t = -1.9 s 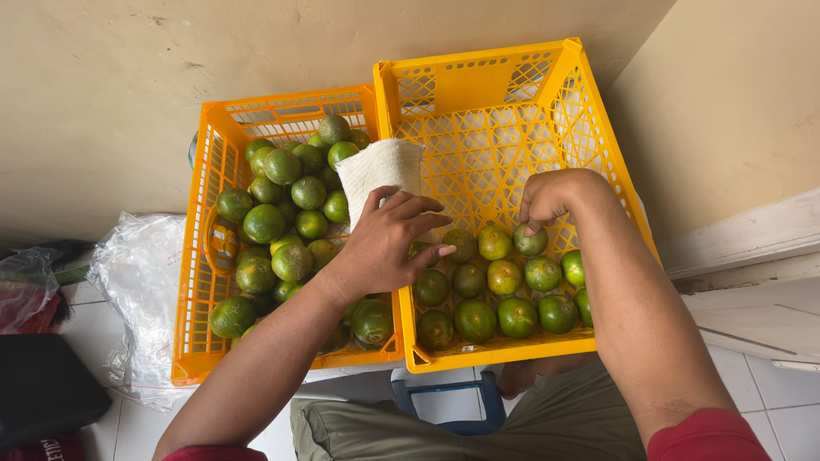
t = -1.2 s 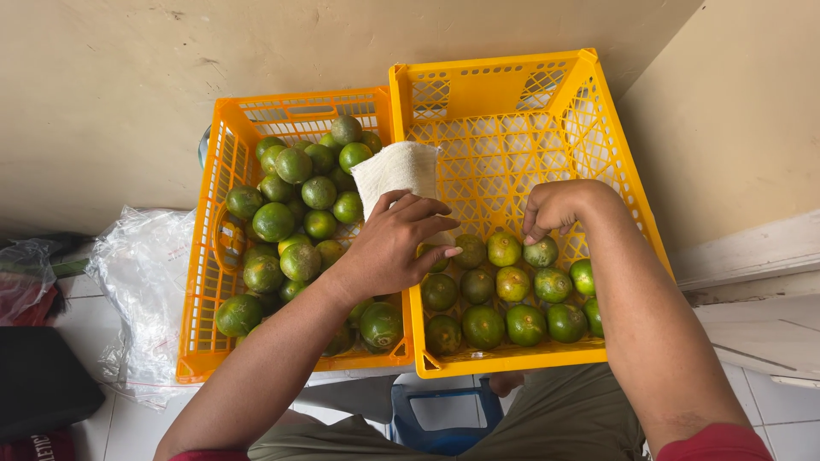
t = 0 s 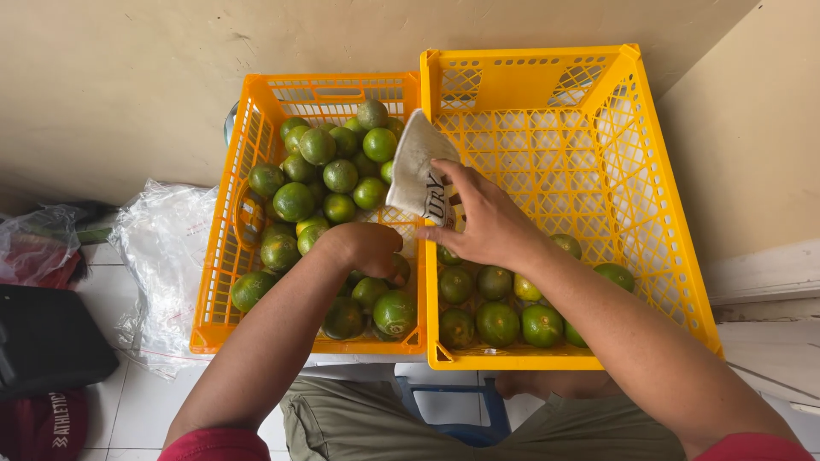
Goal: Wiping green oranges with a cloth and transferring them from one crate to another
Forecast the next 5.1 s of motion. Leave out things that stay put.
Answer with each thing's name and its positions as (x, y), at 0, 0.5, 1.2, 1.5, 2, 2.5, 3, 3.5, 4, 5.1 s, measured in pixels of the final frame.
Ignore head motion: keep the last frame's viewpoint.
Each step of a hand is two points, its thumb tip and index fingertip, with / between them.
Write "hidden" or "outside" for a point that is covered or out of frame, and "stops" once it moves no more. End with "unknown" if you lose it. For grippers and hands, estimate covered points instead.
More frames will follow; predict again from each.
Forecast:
white printed cloth: (420, 170) (465, 170) (453, 201) (469, 190) (452, 183) (457, 203) (444, 201) (453, 202) (453, 208) (465, 207)
green orange: (397, 270) (404, 203) (427, 187) (440, 184) (427, 171) (438, 172) (425, 170) (429, 170) (425, 168) (445, 171)
left hand: (401, 280)/(394, 258) (412, 223)/(399, 190) (424, 173)/(440, 166) (439, 187)/(440, 167) (434, 183)/(428, 151) (435, 189)/(426, 157) (420, 175)/(420, 154) (414, 168)/(421, 144) (407, 166)/(415, 141) (446, 191)/(448, 142)
right hand: (413, 224)/(434, 157) (479, 157)/(472, 167) (471, 210)/(438, 155) (476, 163)/(478, 145) (458, 190)/(450, 154) (461, 196)/(449, 137) (451, 197)/(433, 153) (458, 188)/(451, 148) (454, 194)/(439, 159) (482, 175)/(461, 140)

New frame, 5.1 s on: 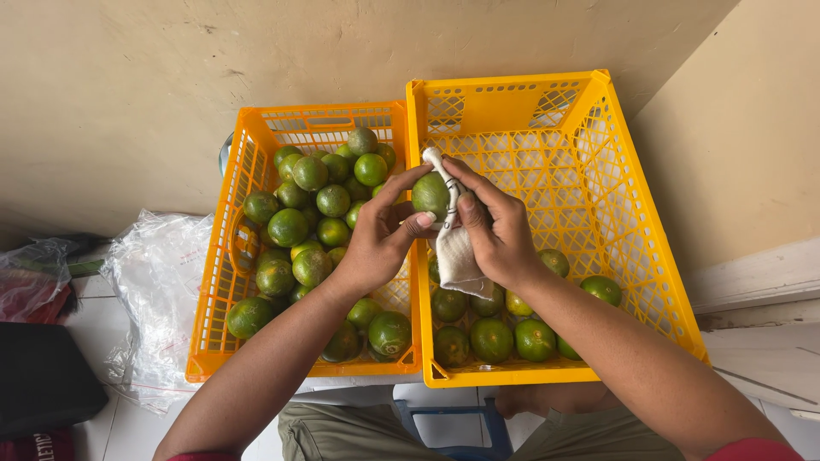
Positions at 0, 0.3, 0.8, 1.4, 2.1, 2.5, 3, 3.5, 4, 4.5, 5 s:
green orange: (430, 195) (418, 192) (417, 198) (414, 201) (426, 197) (426, 200) (424, 191) (416, 194) stops
left hand: (434, 212)/(433, 167) (407, 196)/(410, 168) (405, 196)/(409, 174) (393, 188)/(411, 176) (429, 215)/(422, 180) (421, 205)/(429, 176) (416, 196)/(418, 166) (412, 199)/(409, 173) (401, 194)/(406, 178) (394, 189)/(404, 175) (405, 193)/(412, 176)
right hand: (466, 197)/(445, 164) (447, 207)/(432, 171) (441, 214)/(426, 180) (438, 219)/(421, 192) (452, 207)/(431, 175) (454, 206)/(432, 171) (458, 200)/(437, 159) (447, 209)/(423, 176) (440, 215)/(416, 183) (446, 213)/(426, 174) (447, 214)/(425, 181)

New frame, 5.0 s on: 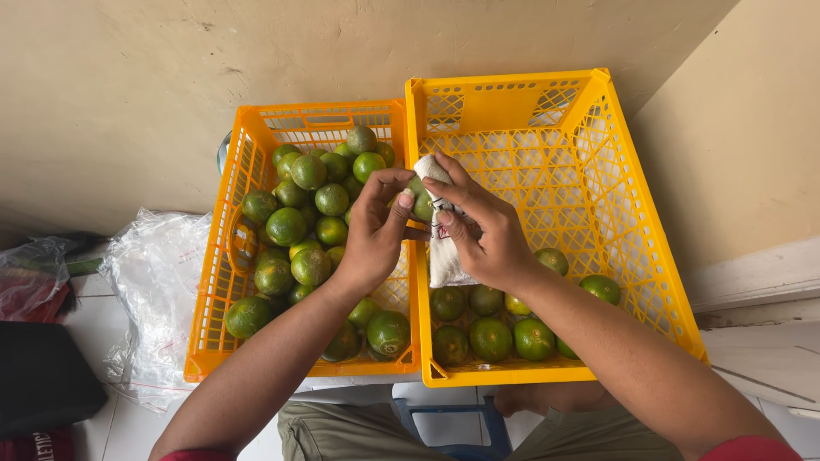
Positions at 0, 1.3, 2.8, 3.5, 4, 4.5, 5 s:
green orange: (419, 199) (415, 202) (432, 210) (414, 192) (413, 188) (414, 199) (415, 198)
left hand: (405, 193)/(411, 176) (396, 192)/(406, 175) (440, 228)/(439, 191) (399, 192)/(405, 169) (404, 195)/(410, 163) (394, 193)/(409, 176) (399, 193)/(408, 173)
right hand: (446, 214)/(424, 181) (447, 217)/(422, 181) (463, 207)/(431, 174) (442, 216)/(423, 183) stops

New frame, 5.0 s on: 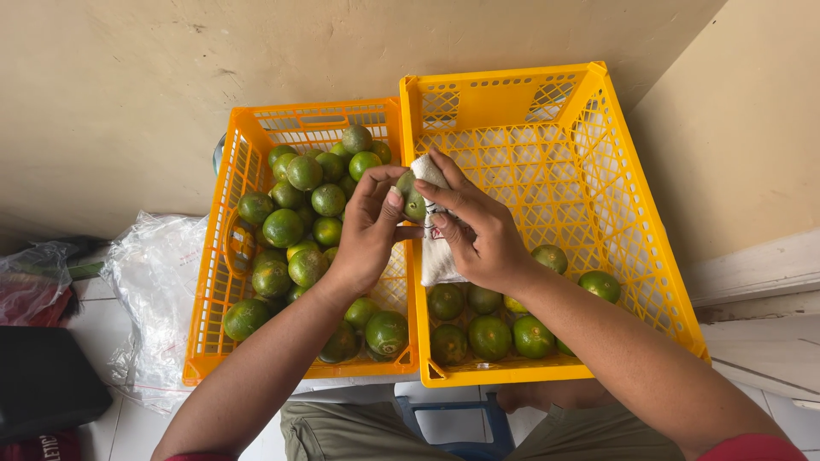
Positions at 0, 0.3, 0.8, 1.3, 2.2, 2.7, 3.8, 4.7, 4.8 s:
white printed cloth: (433, 223) (450, 231) (449, 230) (447, 230) (439, 227) (447, 227) (438, 222) (443, 226) (435, 222)
green orange: (411, 196) (431, 201) (431, 202) (425, 194) (418, 194) (418, 196) (411, 194) (419, 199) (410, 199)
left hand: (395, 192)/(404, 171) (434, 217)/(436, 179) (437, 221)/(435, 180) (428, 213)/(426, 171) (419, 205)/(419, 171) (414, 203)/(418, 167) (405, 196)/(408, 171) (414, 200)/(412, 178) (394, 187)/(407, 174)
right hand: (438, 215)/(416, 182) (461, 200)/(430, 167) (457, 202)/(430, 167) (457, 206)/(431, 164) (445, 213)/(421, 175) (452, 202)/(442, 170) (443, 205)/(417, 179) (453, 200)/(424, 176) (436, 214)/(410, 191)

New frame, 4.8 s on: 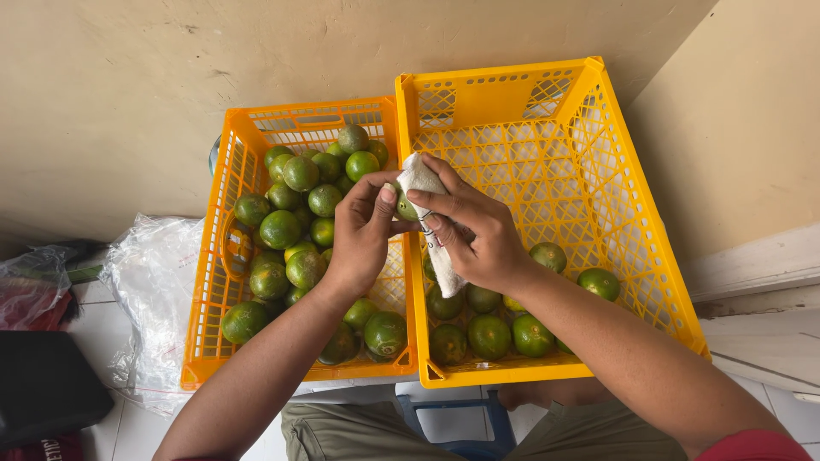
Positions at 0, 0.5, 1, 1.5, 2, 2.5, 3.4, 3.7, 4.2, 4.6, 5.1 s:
white printed cloth: (433, 224) (433, 224) (436, 227) (439, 228) (442, 229) (447, 229) (448, 229) (434, 227) (442, 228) (442, 229) (450, 228)
green orange: (407, 201) (409, 199) (405, 189) (406, 190) (419, 190) (423, 197) (425, 200) (412, 203) (416, 195) (417, 197) (428, 197)
left hand: (391, 189)/(404, 175) (398, 195)/(402, 169) (395, 191)/(397, 165) (389, 191)/(401, 162) (418, 207)/(415, 164) (429, 216)/(418, 173) (421, 211)/(418, 179) (395, 193)/(412, 176) (418, 207)/(416, 168) (415, 206)/(417, 172) (422, 211)/(423, 175)
right hand: (433, 216)/(407, 193) (435, 214)/(413, 185) (439, 209)/(420, 174) (445, 207)/(425, 169) (451, 197)/(432, 159) (452, 198)/(429, 165) (457, 198)/(429, 167) (435, 213)/(412, 185) (444, 206)/(426, 169) (451, 204)/(428, 169) (459, 193)/(434, 161)

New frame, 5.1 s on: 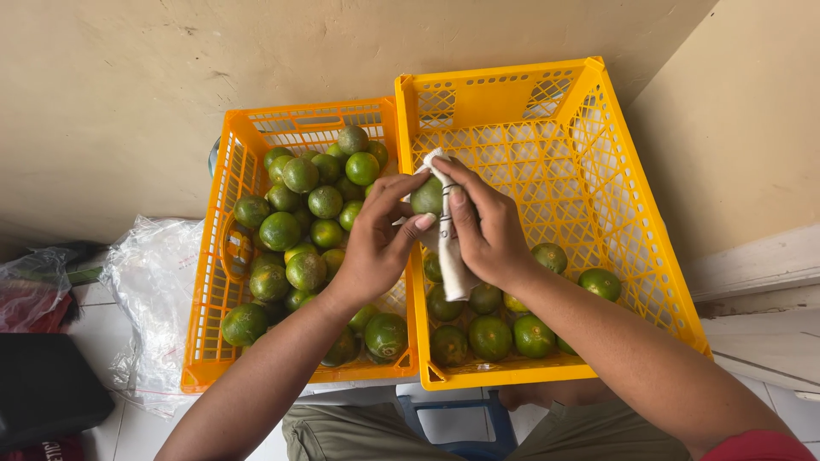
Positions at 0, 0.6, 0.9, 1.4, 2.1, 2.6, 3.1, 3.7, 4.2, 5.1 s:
green orange: (427, 197) (412, 188) (411, 194) (415, 195) stops
left hand: (421, 212)/(421, 176) (407, 200)/(403, 166) (428, 217)/(404, 174) (424, 213)/(416, 173) (405, 200)/(416, 177) (407, 202)/(418, 172) (428, 215)/(423, 173) (410, 205)/(414, 167) (404, 206)/(410, 172) (414, 210)/(415, 171)
right hand: (458, 194)/(432, 161) (442, 207)/(420, 177) (438, 212)/(420, 175) (444, 208)/(423, 166) (431, 217)/(430, 174) (435, 213)/(422, 169) (445, 211)/(428, 163) (450, 202)/(430, 160) (450, 206)/(428, 177) (455, 204)/(431, 183)

